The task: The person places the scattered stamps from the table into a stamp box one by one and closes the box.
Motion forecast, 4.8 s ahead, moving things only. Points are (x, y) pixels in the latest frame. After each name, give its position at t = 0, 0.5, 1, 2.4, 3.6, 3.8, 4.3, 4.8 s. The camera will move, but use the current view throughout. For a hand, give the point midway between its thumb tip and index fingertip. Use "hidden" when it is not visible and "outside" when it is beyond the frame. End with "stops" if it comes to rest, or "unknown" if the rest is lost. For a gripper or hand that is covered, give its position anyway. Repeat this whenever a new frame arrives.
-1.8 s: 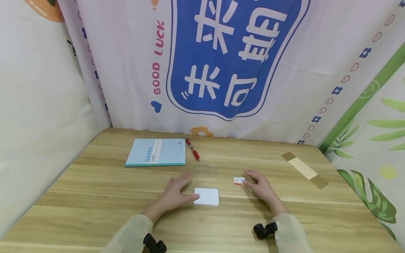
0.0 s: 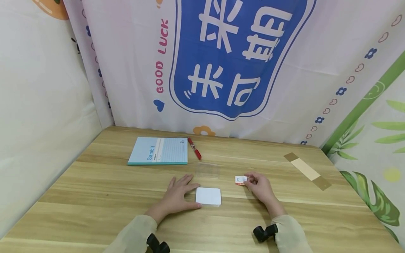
white stamp with red stripe: (241, 180) (235, 176) (212, 185) (203, 195) stops
right hand: (239, 179) (233, 175) (211, 183) (202, 192) (249, 175) (250, 178) (250, 182) (250, 184)

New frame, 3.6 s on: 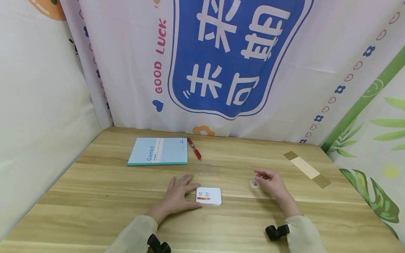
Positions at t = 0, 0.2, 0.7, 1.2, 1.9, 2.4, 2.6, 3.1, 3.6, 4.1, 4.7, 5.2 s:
small beige stamp: (255, 183) (255, 183) (255, 184) (255, 184) (256, 184) (256, 184) (256, 184) (256, 184) (255, 184) (256, 184) (256, 183) (238, 185)
right hand: (249, 174) (250, 178) (249, 181) (250, 183) (250, 183) (250, 184) (250, 184) (250, 183) (250, 184) (250, 184) (249, 181) (232, 182)

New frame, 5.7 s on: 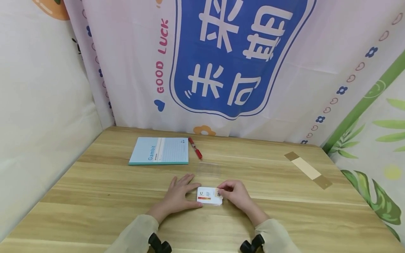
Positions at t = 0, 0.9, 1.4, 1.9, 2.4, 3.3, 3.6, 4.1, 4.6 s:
clear plastic box lid: (209, 170) (209, 170) (209, 170) (209, 169) (210, 171) (210, 184) (211, 191) (210, 195) (210, 196)
left hand: (197, 194) (197, 193) (193, 169) (196, 167) (196, 168) (195, 182) (196, 190) (196, 193) unknown
right hand: (212, 190) (213, 187) (216, 169) (213, 169) (212, 169) (214, 183) (215, 190) (214, 194) (213, 195)

